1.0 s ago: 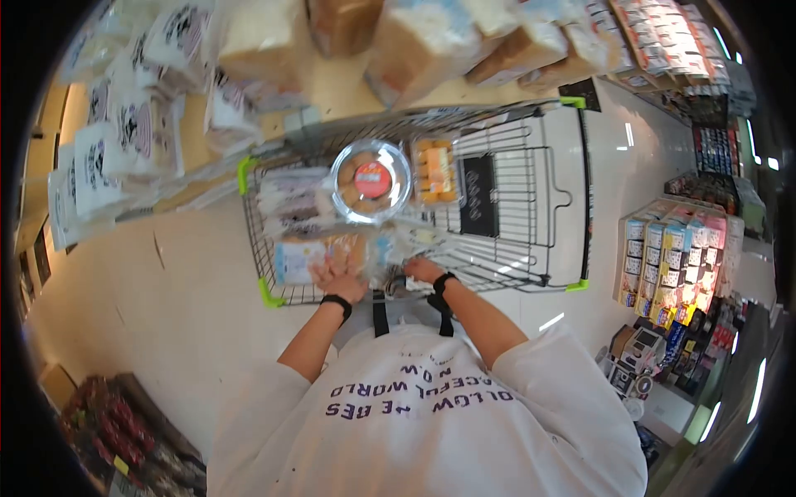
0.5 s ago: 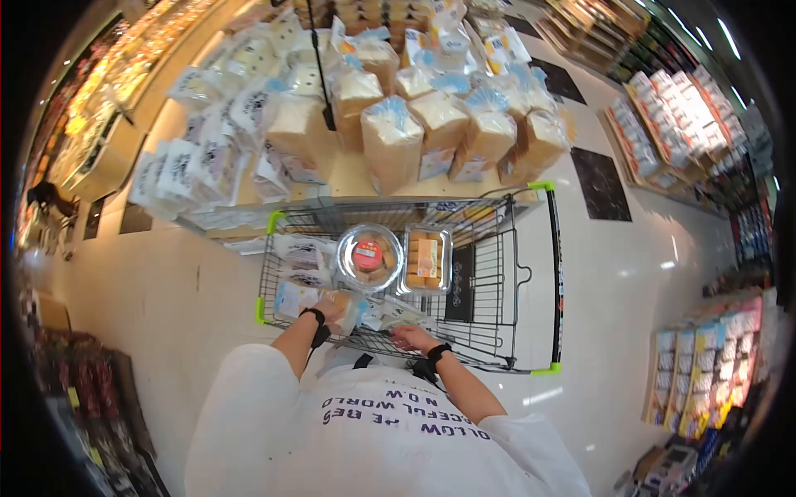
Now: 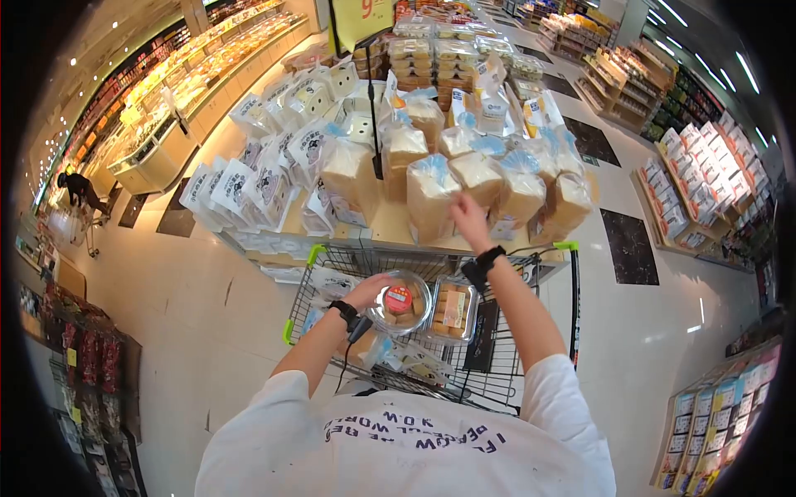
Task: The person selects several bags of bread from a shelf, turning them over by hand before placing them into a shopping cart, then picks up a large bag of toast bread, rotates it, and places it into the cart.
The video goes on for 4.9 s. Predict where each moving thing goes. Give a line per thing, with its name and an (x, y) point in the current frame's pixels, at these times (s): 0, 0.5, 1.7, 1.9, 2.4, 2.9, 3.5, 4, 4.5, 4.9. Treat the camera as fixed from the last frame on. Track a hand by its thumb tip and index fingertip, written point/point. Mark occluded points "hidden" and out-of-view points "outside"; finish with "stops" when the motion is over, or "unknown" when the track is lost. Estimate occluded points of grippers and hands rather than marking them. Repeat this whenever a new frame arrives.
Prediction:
large bag of sandwich toast bread: (430, 199) (422, 197) (511, 335) (511, 358) (526, 363) (501, 345) (502, 349) (504, 345) (507, 343) (513, 361)
left hand: (393, 281)/(396, 277) (394, 258)/(405, 259) unknown
right hand: (451, 207)/(450, 201) (418, 179)/(429, 175) (607, 261)/(597, 245) (606, 310)/(597, 295) (625, 339)/(611, 326) (610, 331)/(599, 319) (604, 333)/(595, 317) (610, 346)/(603, 331) (611, 344)/(603, 330) (610, 359)/(610, 339)

